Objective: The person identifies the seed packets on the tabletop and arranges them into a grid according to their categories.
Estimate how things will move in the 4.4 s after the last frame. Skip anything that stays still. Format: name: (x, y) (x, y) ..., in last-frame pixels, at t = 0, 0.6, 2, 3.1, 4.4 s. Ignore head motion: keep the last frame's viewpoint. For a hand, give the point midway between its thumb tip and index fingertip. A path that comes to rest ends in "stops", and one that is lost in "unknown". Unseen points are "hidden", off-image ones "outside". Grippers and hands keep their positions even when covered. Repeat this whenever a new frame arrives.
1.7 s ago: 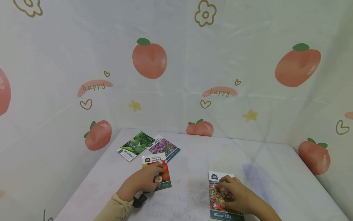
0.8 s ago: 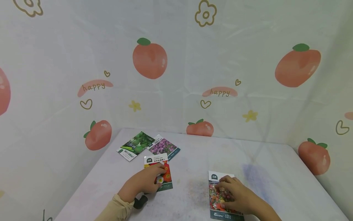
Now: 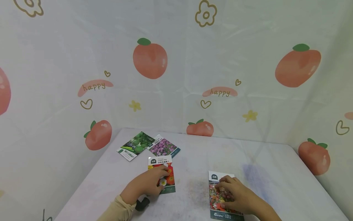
red and white poppy seed packet: (162, 174) (163, 176) (164, 177) (165, 177) (168, 180)
left hand: (166, 184) (168, 186) (169, 187) (170, 188) (174, 191)

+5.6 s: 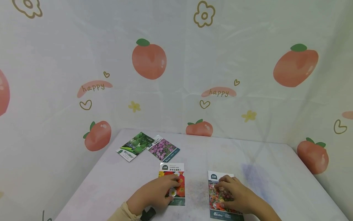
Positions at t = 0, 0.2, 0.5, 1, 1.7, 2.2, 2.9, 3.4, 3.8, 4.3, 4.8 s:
red and white poppy seed packet: (171, 184) (172, 185) (173, 186) (175, 187) (175, 187) (176, 188) (178, 190) (181, 191) (183, 191) (186, 191) (187, 191)
left hand: (178, 195) (178, 196) (179, 197) (180, 199) (180, 200) (181, 201) (184, 202) (187, 203) (189, 204) (193, 205) (193, 204)

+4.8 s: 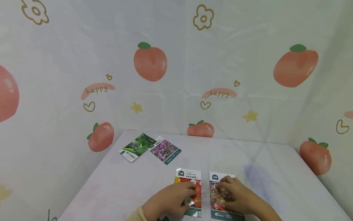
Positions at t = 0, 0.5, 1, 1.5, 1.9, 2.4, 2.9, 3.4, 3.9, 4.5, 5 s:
left hand: (194, 204) (194, 206) (187, 188) (174, 162) (167, 153) stops

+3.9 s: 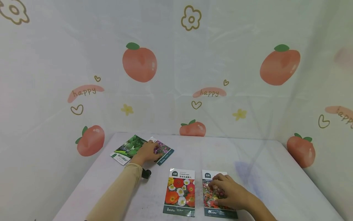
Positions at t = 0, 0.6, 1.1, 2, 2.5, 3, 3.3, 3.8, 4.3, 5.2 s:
purple flower seed packet: (158, 151) (158, 150) (158, 151) (159, 150) (160, 151) (161, 150) (163, 150) stops
left hand: (158, 153) (158, 152) (158, 152) (159, 151) (160, 151) (163, 151) (163, 151) (165, 151) stops

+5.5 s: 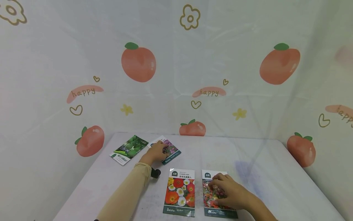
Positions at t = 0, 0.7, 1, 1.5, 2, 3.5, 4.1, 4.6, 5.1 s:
purple flower seed packet: (165, 150) (166, 150) (166, 150) (167, 150) (169, 150) (171, 150) (173, 149) stops
left hand: (166, 151) (167, 151) (168, 151) (169, 151) (171, 151) (174, 152) (175, 152) (177, 152) (178, 152)

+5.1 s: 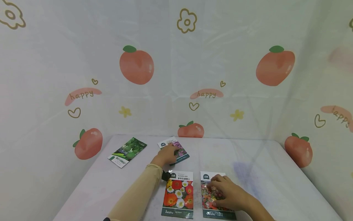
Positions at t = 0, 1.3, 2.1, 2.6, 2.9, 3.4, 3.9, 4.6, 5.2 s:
purple flower seed packet: (173, 150) (177, 151) (177, 151) (179, 151) (179, 152) (181, 151) (182, 151) (182, 152) (185, 153)
left hand: (176, 154) (180, 155) (181, 156) (182, 156) (182, 157) (184, 157) (187, 157) (188, 158) (190, 159)

